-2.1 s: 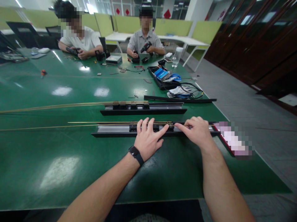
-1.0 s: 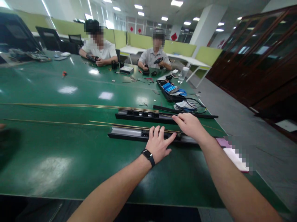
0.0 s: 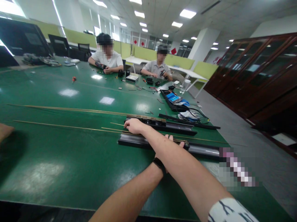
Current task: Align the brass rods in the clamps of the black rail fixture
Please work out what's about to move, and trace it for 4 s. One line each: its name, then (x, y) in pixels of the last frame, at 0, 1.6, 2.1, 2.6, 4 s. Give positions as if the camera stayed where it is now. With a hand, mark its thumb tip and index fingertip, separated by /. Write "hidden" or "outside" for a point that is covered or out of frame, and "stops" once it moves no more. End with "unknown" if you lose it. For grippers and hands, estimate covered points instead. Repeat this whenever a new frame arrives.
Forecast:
left hand: (181, 155)/(183, 142) (179, 159)/(181, 140) (179, 156)/(180, 140) (180, 157)/(180, 140) (177, 151)/(175, 138)

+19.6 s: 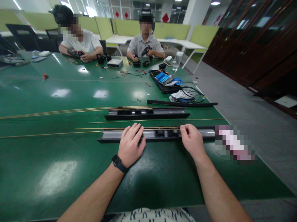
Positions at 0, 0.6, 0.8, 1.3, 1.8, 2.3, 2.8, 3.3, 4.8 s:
long brass rod: (84, 132) (86, 131) (86, 132) (85, 130) (89, 129) stops
left hand: (143, 138)/(146, 127) (142, 137)/(146, 127) (141, 136)/(146, 126) (142, 132)/(145, 125) (141, 134)/(145, 124) stops

